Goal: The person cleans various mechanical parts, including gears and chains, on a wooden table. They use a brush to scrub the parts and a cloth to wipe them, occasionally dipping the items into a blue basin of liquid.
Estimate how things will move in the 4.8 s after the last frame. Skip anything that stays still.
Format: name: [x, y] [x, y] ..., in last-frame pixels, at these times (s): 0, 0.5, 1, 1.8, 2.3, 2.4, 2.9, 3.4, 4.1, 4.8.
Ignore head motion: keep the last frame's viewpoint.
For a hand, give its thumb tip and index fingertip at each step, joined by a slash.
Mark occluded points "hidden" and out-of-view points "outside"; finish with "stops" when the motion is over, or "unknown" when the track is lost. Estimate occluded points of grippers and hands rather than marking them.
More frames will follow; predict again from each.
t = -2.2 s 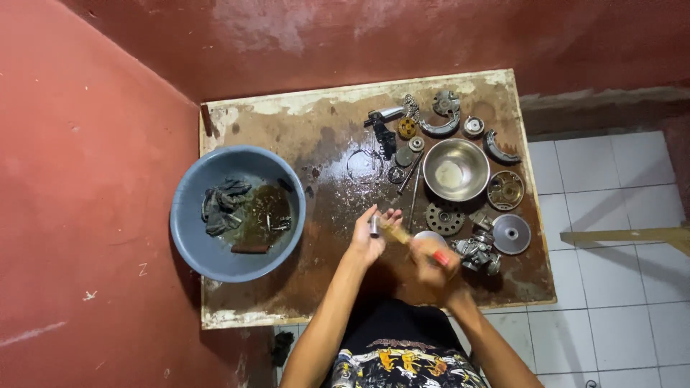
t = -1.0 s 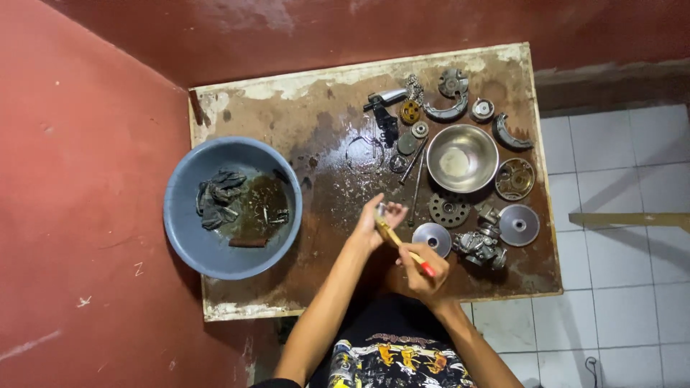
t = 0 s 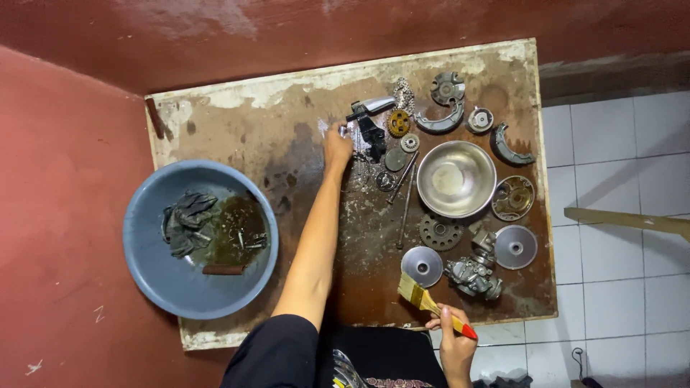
yellow paintbrush with red tip: [432, 306] [433, 301] [403, 265] [314, 208] [290, 146] [289, 145] [279, 153] stops
dark grey cloth: [188, 222] [188, 222] [188, 222] [188, 222] [188, 222] [188, 222] [188, 222] [188, 222] [185, 214] [291, 237]
left hand: [348, 134]/[346, 123] [345, 130]/[340, 114] [357, 211]/[349, 199] [321, 213]/[319, 212] [298, 148]/[294, 149] [296, 148]/[293, 150] [309, 172]/[304, 161] [210, 253]/[196, 249] [197, 219]/[185, 210] [262, 265]/[277, 251]
right hand: [446, 310]/[438, 305] [443, 311]/[439, 305] [425, 281]/[417, 267] [347, 280]/[345, 273] [401, 300]/[397, 295] [414, 304]/[409, 299] [416, 294]/[411, 291] [348, 281]/[346, 276] [294, 329]/[302, 321] [320, 244]/[328, 209]

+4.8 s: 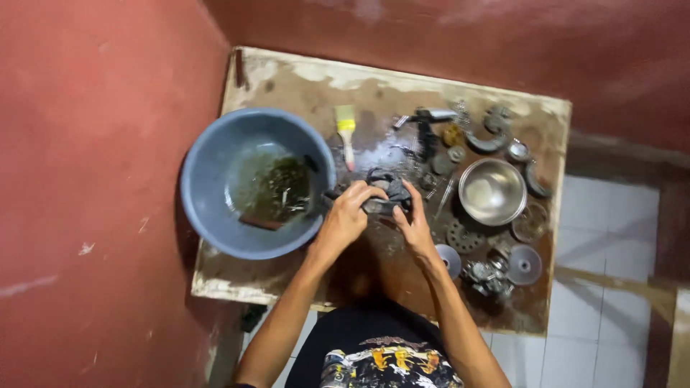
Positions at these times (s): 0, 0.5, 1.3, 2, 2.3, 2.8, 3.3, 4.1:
dark grey cloth: [379, 194] [468, 226] [455, 236] [459, 239] [451, 261] [446, 264] [424, 296] [466, 239]
left hand: [357, 207]/[381, 196] [456, 238]/[464, 218] [446, 238]/[445, 219] [447, 232]/[443, 214] [433, 183]/[431, 178] [468, 150]/[478, 137] [469, 150]/[476, 146] [478, 149]/[491, 140]
right hand: [395, 209]/[405, 184] [463, 230]/[472, 218] [460, 241]/[466, 229] [455, 234]/[449, 231] [448, 252]/[444, 251] [452, 263]/[445, 257] [429, 291]/[423, 285] [465, 243]/[463, 232]

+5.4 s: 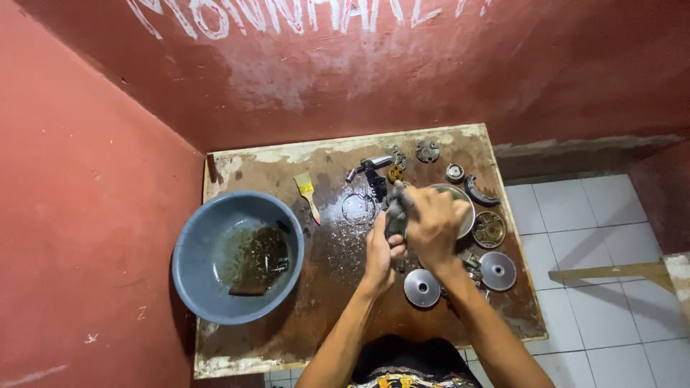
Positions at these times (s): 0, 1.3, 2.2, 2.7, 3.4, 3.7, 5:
dark grey cloth: [399, 209] [396, 242] [402, 232] [399, 228] [400, 263] [399, 263] [391, 273]
curved metal brake shoe: [389, 221] [391, 216] [391, 227] [389, 234] [390, 229] [388, 230] [383, 237]
left hand: [382, 215]/[399, 225] [369, 226]/[394, 224] [375, 233]/[392, 219] [377, 233]/[397, 243] [370, 229]/[395, 234] [362, 232]/[389, 236] [359, 236]/[386, 242]
right hand: [395, 205]/[406, 193] [389, 236]/[390, 229] [409, 222]/[410, 213] [413, 216]/[406, 206] [403, 261]/[400, 252] [397, 260]/[392, 255] [388, 275]/[392, 266]

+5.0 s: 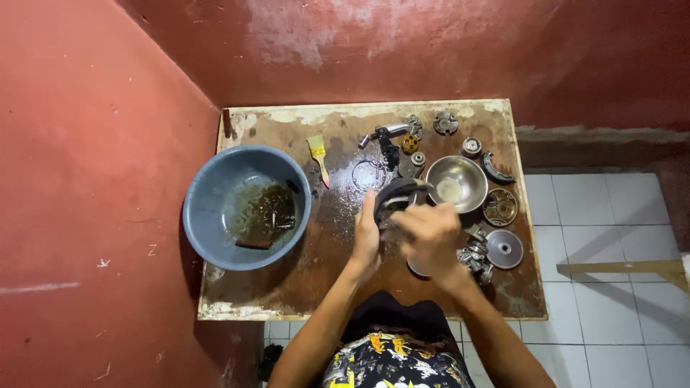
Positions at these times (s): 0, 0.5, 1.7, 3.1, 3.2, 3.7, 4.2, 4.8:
dark grey cloth: [395, 226] [393, 229] [391, 223] [423, 222] [412, 234] [413, 228] [399, 229] [368, 246]
curved metal brake shoe: [390, 193] [389, 193] [384, 195] [422, 207] [411, 221] [410, 208] [396, 207] [383, 216]
left hand: [366, 191]/[392, 199] [365, 191]/[392, 196] [371, 211]/[380, 209] [407, 255]/[408, 227] [406, 237]/[402, 216] [408, 237]/[406, 209] [395, 209]/[412, 201] [367, 184]/[386, 202]
right hand: [392, 229]/[396, 219] [392, 233]/[390, 225] [400, 230]/[386, 211] [430, 199]/[438, 206] [404, 243]/[413, 254] [418, 212]/[427, 216] [401, 211]/[411, 210] [358, 264]/[367, 268]

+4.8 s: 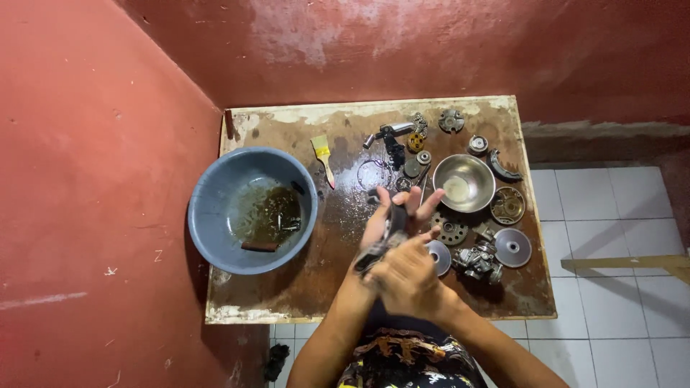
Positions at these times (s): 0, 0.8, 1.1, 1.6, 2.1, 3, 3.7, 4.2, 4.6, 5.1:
dark grey cloth: [382, 251] [409, 219] [398, 237] [402, 214] [397, 226] [402, 234] [399, 252] [420, 236] [393, 251] [410, 230]
curved metal brake shoe: [395, 220] [393, 214] [377, 202] [390, 211] [392, 231] [392, 229] [405, 222] [398, 247] [397, 222] [384, 244]
left hand: [377, 187]/[398, 205] [380, 187]/[406, 206] [384, 192]/[416, 198] [369, 193]/[413, 194] [373, 197]/[415, 210] [382, 201]/[421, 219] [382, 193]/[418, 197] [394, 210]/[418, 203] [394, 217]/[406, 186] [391, 204]/[404, 194]
right hand: [372, 271]/[381, 274] [416, 222]/[416, 226] [405, 246]/[404, 249] [396, 224]/[410, 208] [409, 226]/[410, 204] [413, 219]/[418, 223] [391, 281]/[400, 282] [416, 229]/[424, 221] [392, 267]/[397, 271] [416, 225]/[418, 221]

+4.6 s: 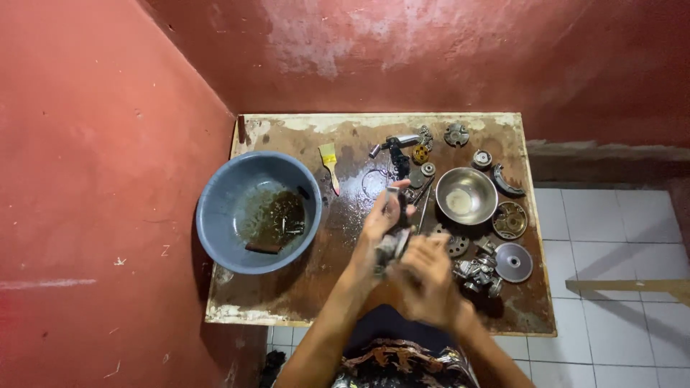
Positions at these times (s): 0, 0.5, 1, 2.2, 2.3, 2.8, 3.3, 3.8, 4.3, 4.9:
dark grey cloth: [394, 252] [410, 232] [381, 266] [390, 238] [398, 232] [389, 242] [412, 217] [396, 239] [396, 247] [404, 228]
curved metal brake shoe: [398, 223] [385, 245] [405, 225] [393, 209] [385, 248] [393, 207] [397, 247] [391, 210] [395, 208] [392, 226]
left hand: [395, 216]/[409, 189] [393, 206]/[407, 198] [385, 202]/[404, 206] [381, 205]/[396, 191] [379, 209]/[396, 196] [382, 203]/[395, 187] [392, 212]/[404, 196] [382, 202]/[394, 188] [385, 203]/[398, 191] [392, 205]/[402, 191]
right hand: [392, 268]/[396, 272] [417, 228]/[418, 223] [387, 264]/[385, 255] [386, 248]/[395, 233] [397, 229]/[402, 222] [400, 261]/[391, 246] [414, 214]/[419, 207] [395, 249]/[398, 243] [387, 252]/[391, 244] [402, 231]/[405, 226]

